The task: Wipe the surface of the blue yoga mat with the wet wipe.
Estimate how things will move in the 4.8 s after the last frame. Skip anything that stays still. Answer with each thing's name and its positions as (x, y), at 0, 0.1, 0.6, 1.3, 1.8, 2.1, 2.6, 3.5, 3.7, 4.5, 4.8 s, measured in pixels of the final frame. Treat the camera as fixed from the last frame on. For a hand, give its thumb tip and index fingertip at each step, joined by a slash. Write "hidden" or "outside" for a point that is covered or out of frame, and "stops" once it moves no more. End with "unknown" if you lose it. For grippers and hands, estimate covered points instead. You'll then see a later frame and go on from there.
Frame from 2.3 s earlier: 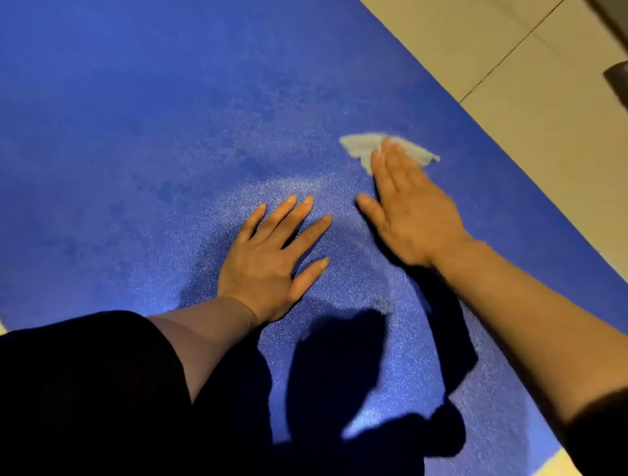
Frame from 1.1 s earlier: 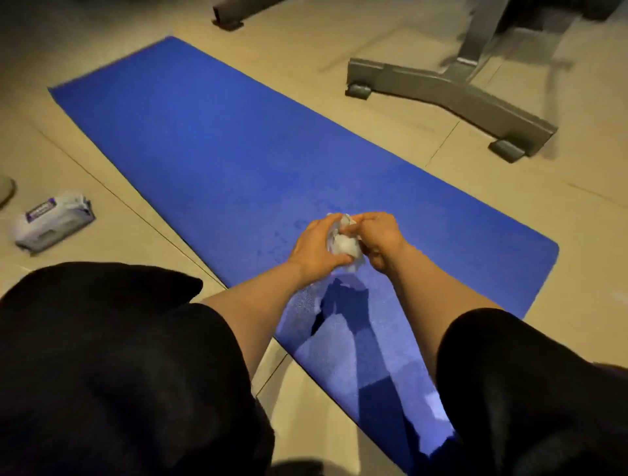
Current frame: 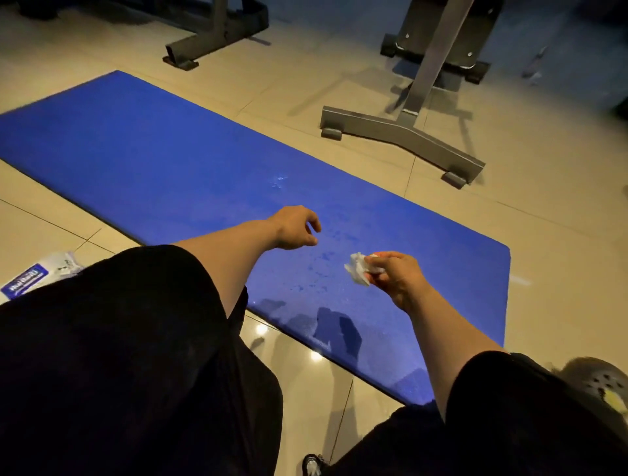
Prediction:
white wet wipe: (361, 268) (349, 253) (327, 292) (305, 315) (305, 312) (297, 307) (319, 305) (315, 283) (325, 282) (331, 267) (317, 258)
left hand: (316, 240)/(317, 231) (309, 231)/(310, 221) (291, 284)/(302, 279) (275, 320)/(296, 306) (272, 315)/(293, 294) (273, 315)/(294, 294) (274, 310)/(292, 285) (275, 308)/(293, 279) (276, 308)/(294, 278) (293, 287)/(299, 258) (293, 287)/(299, 259)
right hand: (369, 263)/(371, 259) (358, 248)/(356, 246) (334, 293)/(328, 279) (303, 339)/(296, 326) (299, 333)/(294, 323) (296, 332)/(289, 320) (312, 345)/(309, 320) (311, 308)/(309, 293) (313, 300)/(314, 293) (323, 285)/(324, 276) (310, 277)/(308, 269)

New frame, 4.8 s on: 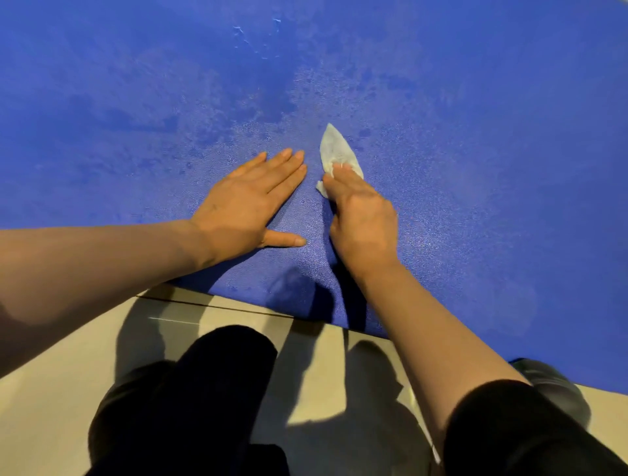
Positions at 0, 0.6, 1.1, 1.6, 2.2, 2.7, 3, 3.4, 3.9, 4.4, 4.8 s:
white wet wipe: (338, 155) (385, 129) (377, 108) (367, 98) (357, 67) (361, 50) (367, 33) (384, 17) outside outside outside
left hand: (307, 236)/(298, 164) (306, 235)/(299, 162) (305, 234)/(298, 162) (301, 186)/(301, 147) (335, 109)/(333, 71) (336, 110)/(335, 69) (333, 109)/(333, 67) (334, 109)/(334, 66) (335, 109)/(335, 68) (364, 73)/outside (363, 81)/(355, 2)
right hand: (332, 201)/(322, 182) (373, 159)/(371, 150) (372, 135)/(373, 131) (358, 132)/(354, 127) (350, 106)/(342, 63) (371, 90)/(361, 61) (364, 69)/(358, 50) (380, 55)/(375, 40) (374, 41)/(365, 27) (388, 30)/(375, 3) (392, 20)/outside

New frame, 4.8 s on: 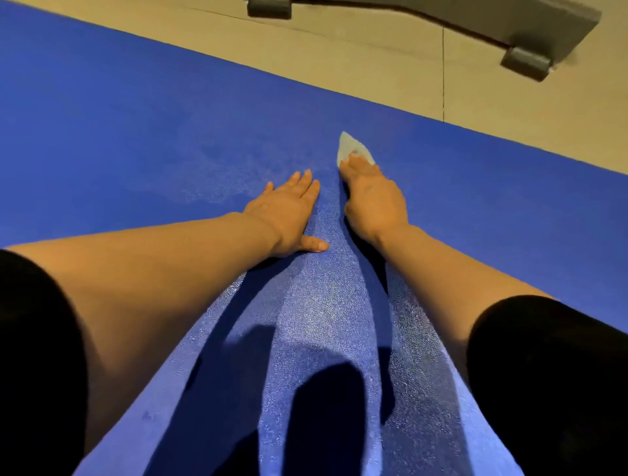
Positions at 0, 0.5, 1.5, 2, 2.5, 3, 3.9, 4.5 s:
white wet wipe: (351, 151) (344, 139) (411, 112) (408, 114) (366, 95) (359, 103) (328, 119) (349, 150)
left hand: (325, 245)/(316, 175) (326, 246)/(317, 175) (330, 236)/(320, 170) (334, 235)/(319, 175) (331, 233)/(317, 165) (330, 234)/(318, 165) (331, 237)/(319, 168) (325, 235)/(309, 169)
right hand: (354, 188)/(342, 164) (349, 170)/(340, 145) (412, 128)/(408, 115) (416, 124)/(410, 125) (370, 115)/(368, 90) (359, 127)/(353, 99) (330, 154)/(323, 125) (345, 186)/(342, 153)

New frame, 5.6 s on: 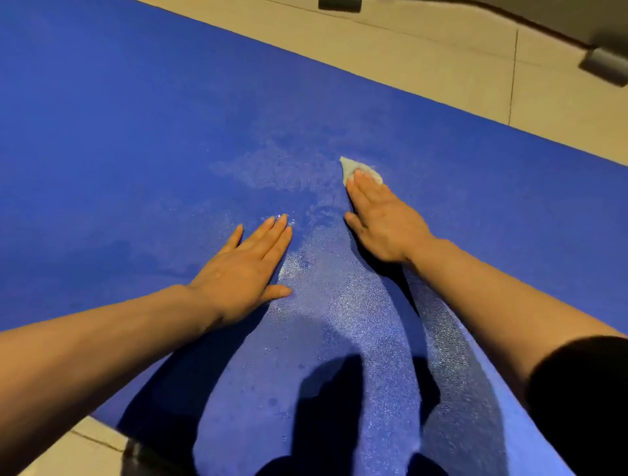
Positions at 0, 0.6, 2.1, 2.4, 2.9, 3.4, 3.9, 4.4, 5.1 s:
white wet wipe: (357, 172) (341, 189) (299, 330) (270, 377) (290, 389) (272, 426) (222, 424) outside hidden
blue yoga mat: (221, 211) (221, 211) (221, 211) (221, 211) (221, 211) (221, 211) (221, 211) (243, 203) (508, 396)
left hand: (292, 287)/(285, 223) (283, 318)/(287, 248) (219, 442)/(234, 350) (217, 448)/(232, 354) outside/(225, 365) (198, 475)/(220, 372) (173, 441)/(205, 390) outside/(147, 437) unknown
right hand: (347, 210)/(352, 172) (327, 229)/(337, 191) (276, 381)/(301, 326) (256, 457)/(273, 380) (266, 466)/(287, 400) outside/(269, 439) outside/(223, 435) outside unknown

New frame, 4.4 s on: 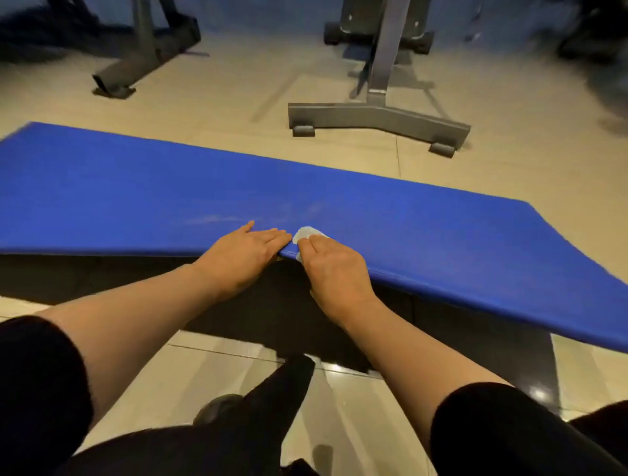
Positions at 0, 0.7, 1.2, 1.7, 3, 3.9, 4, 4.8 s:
white wet wipe: (307, 236) (613, 284) (553, 365) (540, 372) (502, 340) (499, 317) (499, 301) (482, 286)
blue yoga mat: (280, 206) (373, 227) (397, 259) (386, 263) stops
left hand: (265, 251)/(293, 225) (523, 309)/(595, 282) (495, 375)/(492, 342) (477, 384)/(480, 349) (481, 384)/(477, 343) (458, 331)/(452, 300) (458, 329)/(450, 300) (438, 286)/(433, 267)
right hand: (317, 274)/(304, 237) (622, 369)/(617, 319) (548, 396)/(546, 360) (508, 387)/(526, 369) (490, 362)/(493, 343) (480, 333)/(490, 320) (480, 315)/(492, 301) (466, 296)/(470, 296)

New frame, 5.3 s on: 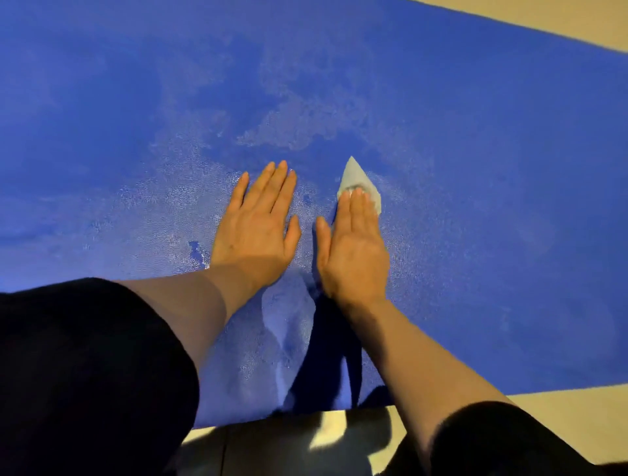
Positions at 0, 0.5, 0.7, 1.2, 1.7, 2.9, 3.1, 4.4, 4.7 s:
white wet wipe: (358, 184) (364, 150) (371, 108) (353, 174) (350, 169) (358, 97) (358, 96) outside outside
left hand: (292, 213)/(285, 171) (295, 211)/(288, 169) (292, 212)/(285, 170) (293, 210)/(285, 170) (294, 208)/(287, 165) (293, 206)/(284, 178) (303, 129)/(301, 103) (309, 89)/(294, 43) (306, 86)/(291, 41)
right hand: (321, 218)/(346, 199) (327, 200)/(356, 167) (333, 146)/(367, 115) (358, 174)/(349, 145) (331, 231)/(344, 196) (327, 136)/(347, 108) (340, 133)/(347, 108) (365, 25)/(374, 4) (332, 9)/outside

